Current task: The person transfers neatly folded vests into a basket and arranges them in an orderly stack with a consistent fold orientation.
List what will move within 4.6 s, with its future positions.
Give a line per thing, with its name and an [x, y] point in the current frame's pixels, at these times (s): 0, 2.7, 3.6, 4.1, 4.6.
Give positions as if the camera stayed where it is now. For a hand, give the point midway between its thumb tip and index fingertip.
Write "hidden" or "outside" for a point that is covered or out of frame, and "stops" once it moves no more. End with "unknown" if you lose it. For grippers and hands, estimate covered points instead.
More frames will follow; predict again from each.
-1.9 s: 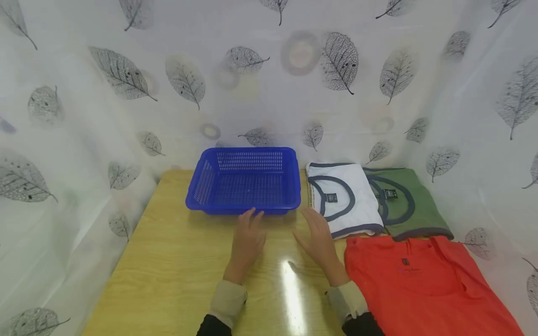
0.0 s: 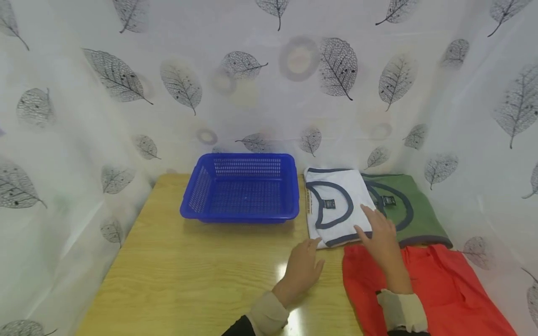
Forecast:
red folded vest: [426, 294] [411, 293] [411, 295] [412, 295] [409, 285]
left hand: [322, 249] [359, 286] [361, 288] [358, 287] [358, 279]

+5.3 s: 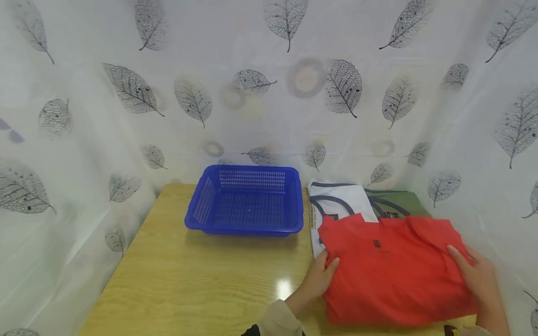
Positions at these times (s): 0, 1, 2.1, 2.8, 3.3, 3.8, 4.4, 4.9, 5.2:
red folded vest: [395, 269] [308, 222] [250, 198] [250, 199] [249, 201] [250, 205] stops
left hand: [338, 254] [261, 206] [209, 179] [212, 182] [213, 186] [215, 190] [218, 189] [222, 193] [224, 200]
right hand: [457, 246] [360, 195] [295, 173] [291, 176] [285, 182] [284, 186] [287, 187] [275, 186] [272, 195]

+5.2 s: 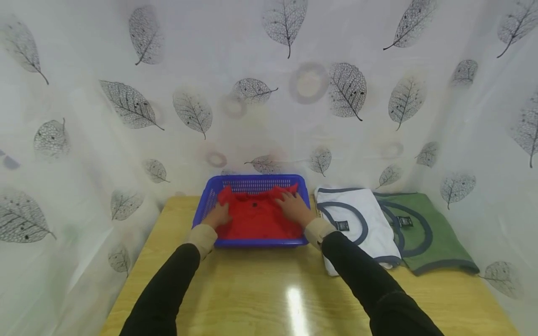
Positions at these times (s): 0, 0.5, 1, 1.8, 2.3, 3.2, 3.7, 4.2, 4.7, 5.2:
white folded vest with gray trim: [357, 227] [357, 227] [357, 227] [357, 227] [355, 227] [350, 237] [347, 258] [338, 270] [333, 282] [329, 281]
left hand: [228, 211] [232, 213] [228, 211] [308, 243] [341, 268] [321, 284] [302, 287] [286, 279] [278, 271] [278, 273]
right hand: [278, 204] [281, 207] [278, 202] [339, 207] [362, 243] [345, 265] [335, 282] [314, 298] [303, 299] [365, 243]

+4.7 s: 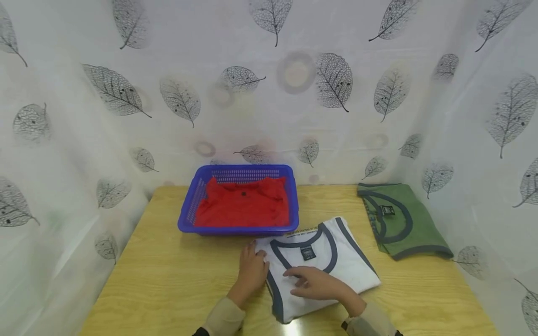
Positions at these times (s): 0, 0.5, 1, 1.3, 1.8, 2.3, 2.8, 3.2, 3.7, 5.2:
white folded vest with gray trim: [317, 267] [314, 267] [313, 267] [310, 273] [309, 276] [308, 276] [308, 276] [307, 276] [308, 275] [315, 247]
left hand: [265, 258] [265, 260] [270, 261] [263, 260] [255, 267] [261, 269] [265, 270] [270, 271] [272, 269] [265, 249]
right hand: [288, 283] [349, 231] [349, 244] [350, 251] [353, 261] [350, 264] [342, 264] [345, 265] [346, 267] [363, 249]

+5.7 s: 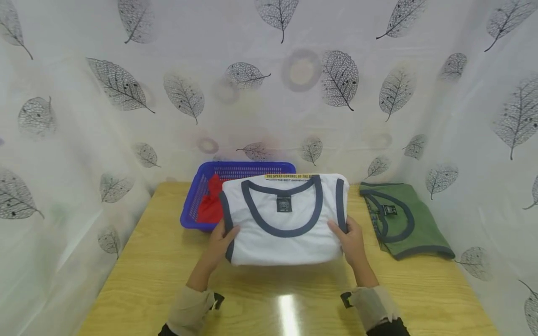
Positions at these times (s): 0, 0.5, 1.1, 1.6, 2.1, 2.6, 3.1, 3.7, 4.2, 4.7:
white folded vest with gray trim: [285, 220] [254, 195] [242, 193] [243, 195] [244, 197] stops
left hand: [237, 219] [208, 189] [197, 184] [203, 187] [207, 190] [204, 190] [215, 198] [216, 203] [223, 194] [293, 220]
right hand: [331, 221] [296, 197] [277, 190] [277, 192] [276, 193] [278, 191] [274, 190] [280, 195] [289, 193] [371, 207]

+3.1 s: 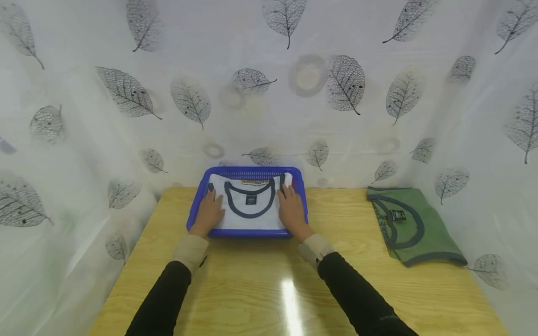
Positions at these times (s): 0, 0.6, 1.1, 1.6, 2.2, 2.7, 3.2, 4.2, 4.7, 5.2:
green folded vest with gray trim: [414, 225] [414, 225] [414, 225] [414, 225] [412, 225] [405, 223] [395, 225] [385, 231] [381, 235] [376, 239]
left hand: [221, 202] [222, 207] [229, 199] [300, 226] [333, 261] [336, 262] [335, 258] [346, 242] [351, 253] [350, 255]
right hand: [280, 195] [286, 199] [295, 198] [379, 211] [451, 240] [434, 244] [401, 248] [364, 256] [354, 261] [414, 234]

